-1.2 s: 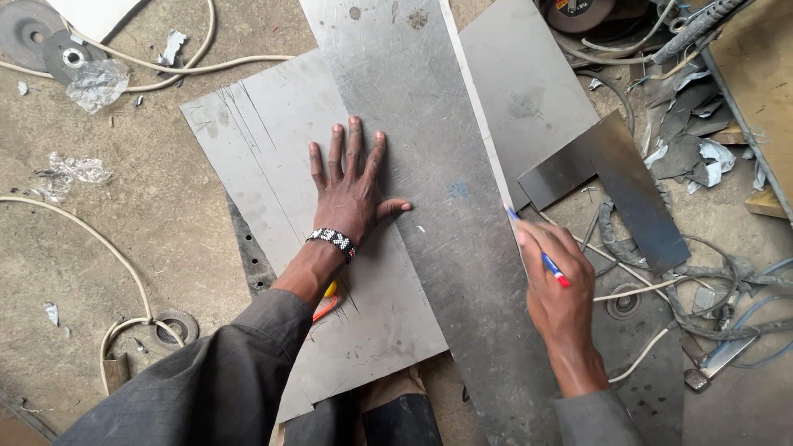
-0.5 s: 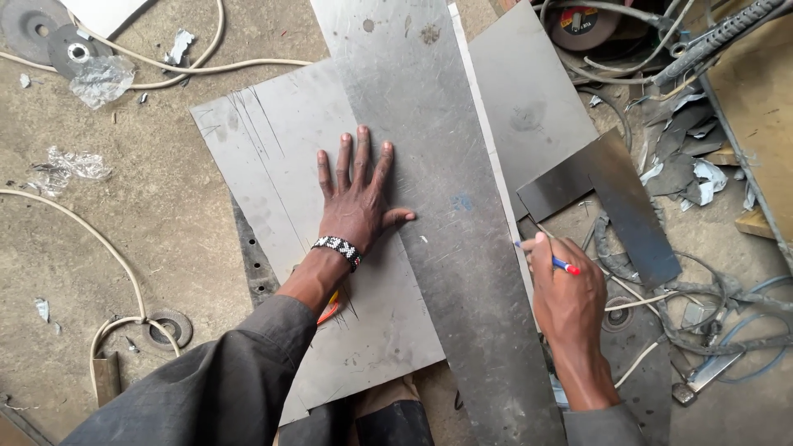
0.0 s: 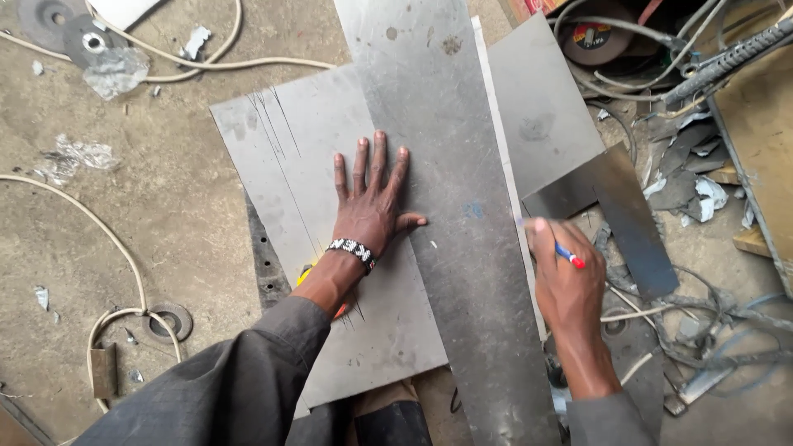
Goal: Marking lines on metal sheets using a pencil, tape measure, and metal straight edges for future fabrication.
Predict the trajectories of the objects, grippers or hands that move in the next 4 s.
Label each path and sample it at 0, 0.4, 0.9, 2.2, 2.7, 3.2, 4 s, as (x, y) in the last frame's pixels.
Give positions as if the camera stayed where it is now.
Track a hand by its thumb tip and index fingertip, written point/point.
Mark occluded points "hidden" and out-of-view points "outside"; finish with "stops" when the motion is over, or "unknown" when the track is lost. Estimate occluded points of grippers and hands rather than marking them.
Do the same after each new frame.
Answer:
blue pencil with red end: (555, 247) (571, 305) (516, 65) (522, 144) (521, 110) (546, 249) (565, 405)
long dark metal straight edge plate: (456, 229) (456, 229) (456, 229) (456, 229) (456, 229) (456, 229) (440, 220)
right hand: (536, 221)/(521, 222) (565, 282)/(542, 279) (506, 54)/(496, 47) (509, 135)/(504, 158) (502, 107)/(498, 107) (528, 237)/(522, 236) (549, 381)/(547, 401)

